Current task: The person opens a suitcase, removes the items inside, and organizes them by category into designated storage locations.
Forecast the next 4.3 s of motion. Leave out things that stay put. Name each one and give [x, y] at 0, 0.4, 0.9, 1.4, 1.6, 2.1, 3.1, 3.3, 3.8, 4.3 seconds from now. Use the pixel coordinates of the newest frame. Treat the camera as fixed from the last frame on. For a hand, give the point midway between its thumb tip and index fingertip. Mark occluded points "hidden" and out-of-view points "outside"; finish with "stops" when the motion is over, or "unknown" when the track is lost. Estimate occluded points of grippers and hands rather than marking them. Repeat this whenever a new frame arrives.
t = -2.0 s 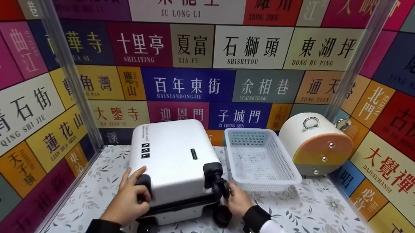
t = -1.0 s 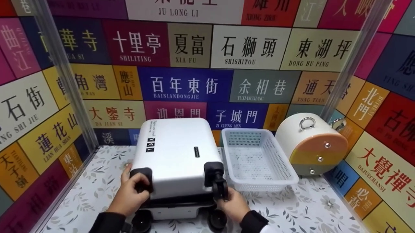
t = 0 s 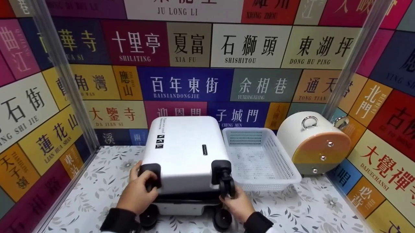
left hand: [163, 182] [181, 198] [186, 192] [184, 187] [180, 186] [167, 185] [165, 182] stops

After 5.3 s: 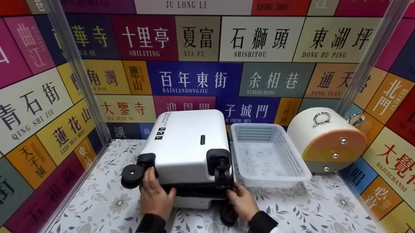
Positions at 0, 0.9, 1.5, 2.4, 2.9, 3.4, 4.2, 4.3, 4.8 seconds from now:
white wheeled suitcase: [187, 159] [185, 157] [183, 157] [181, 156] [178, 156] [176, 155] [169, 155] [168, 155] [163, 155]
left hand: [168, 174] [162, 173] [159, 172] [152, 171] [149, 170] [145, 169] [136, 168] [135, 169] [129, 171]

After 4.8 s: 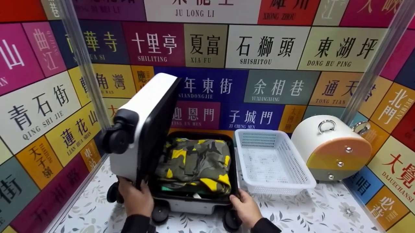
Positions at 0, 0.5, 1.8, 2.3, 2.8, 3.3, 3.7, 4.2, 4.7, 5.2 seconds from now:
white wheeled suitcase: [168, 159] [163, 159] [153, 162] [152, 163] [153, 167] stops
left hand: [135, 174] [130, 178] [132, 187] [131, 185] [132, 184] [132, 186] [139, 176] [158, 168] [163, 169] [165, 168]
right hand: [237, 187] [238, 187] [238, 188] [238, 188] [238, 187] [238, 188] [240, 185] [258, 172] [256, 179] [255, 182]

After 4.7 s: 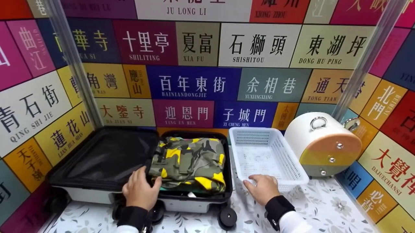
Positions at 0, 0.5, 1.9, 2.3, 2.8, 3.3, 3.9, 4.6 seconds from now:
yellow and olive camouflage garment: [188, 164] [188, 164] [189, 163] [189, 163] [189, 164] [190, 162] [198, 156] [238, 152]
left hand: [157, 168] [159, 168] [166, 165] [168, 164] [165, 162] [167, 159] [177, 151] [218, 148]
right hand: [250, 176] [249, 179] [231, 161] [222, 163] [220, 164] [223, 161] [231, 154] [271, 150]

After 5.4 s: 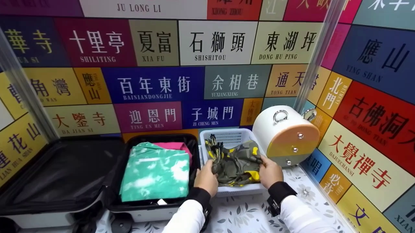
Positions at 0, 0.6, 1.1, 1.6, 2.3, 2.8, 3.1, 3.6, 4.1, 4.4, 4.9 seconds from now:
yellow and olive camouflage garment: [235, 162] [234, 165] [233, 163] [233, 164] [224, 167] stops
left hand: [219, 164] [222, 168] [222, 168] [222, 167] [143, 165] [137, 176] [137, 176] stops
right hand: [265, 155] [263, 159] [263, 160] [261, 167] [205, 158] [187, 169] [188, 171] [187, 170] [184, 171] stops

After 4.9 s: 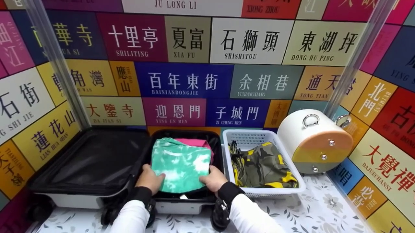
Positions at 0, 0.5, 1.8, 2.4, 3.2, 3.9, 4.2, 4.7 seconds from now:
green tie-dye garment: [181, 165] [181, 164] [244, 148] [263, 152] [263, 163] [260, 164] stops
left hand: [160, 166] [162, 164] [228, 152] [248, 157] [249, 166] [250, 170] stops
right hand: [207, 171] [208, 166] [275, 150] [295, 154] [290, 165] [288, 168] stops

